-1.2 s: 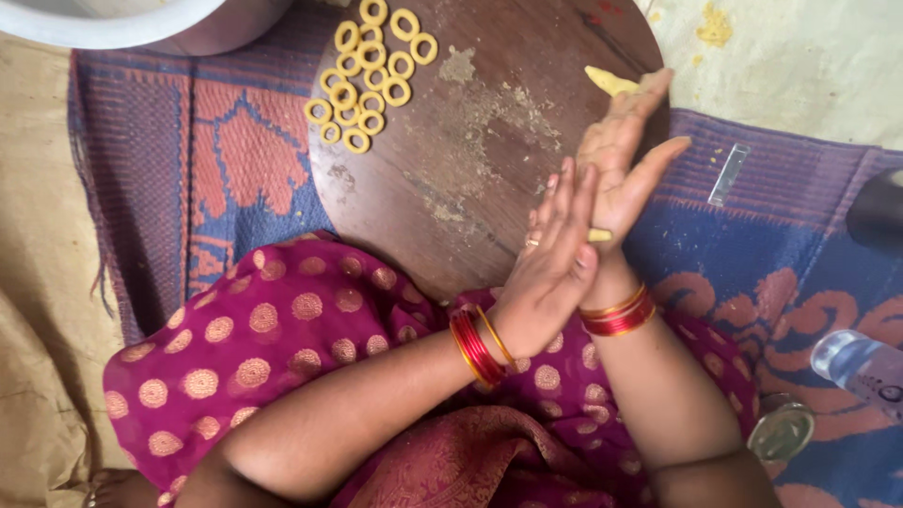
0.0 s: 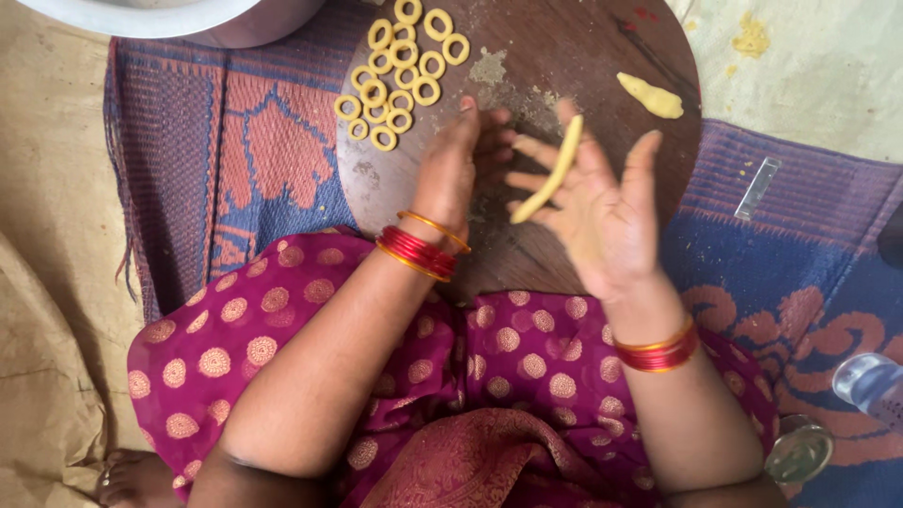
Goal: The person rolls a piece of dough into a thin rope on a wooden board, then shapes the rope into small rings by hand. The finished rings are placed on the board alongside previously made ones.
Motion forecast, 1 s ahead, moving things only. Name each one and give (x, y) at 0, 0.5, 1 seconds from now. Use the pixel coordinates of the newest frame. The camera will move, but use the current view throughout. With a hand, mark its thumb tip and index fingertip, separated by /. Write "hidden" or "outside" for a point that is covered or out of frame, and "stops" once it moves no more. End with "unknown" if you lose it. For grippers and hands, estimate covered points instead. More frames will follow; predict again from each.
thin yellow dough rope: (556, 175) (515, 201) (508, 197)
left hand: (464, 102)/(507, 119) (498, 121)/(487, 154) (471, 108)/(439, 129)
right hand: (659, 138)/(557, 111) (540, 210)/(521, 161) (548, 211)/(532, 186)

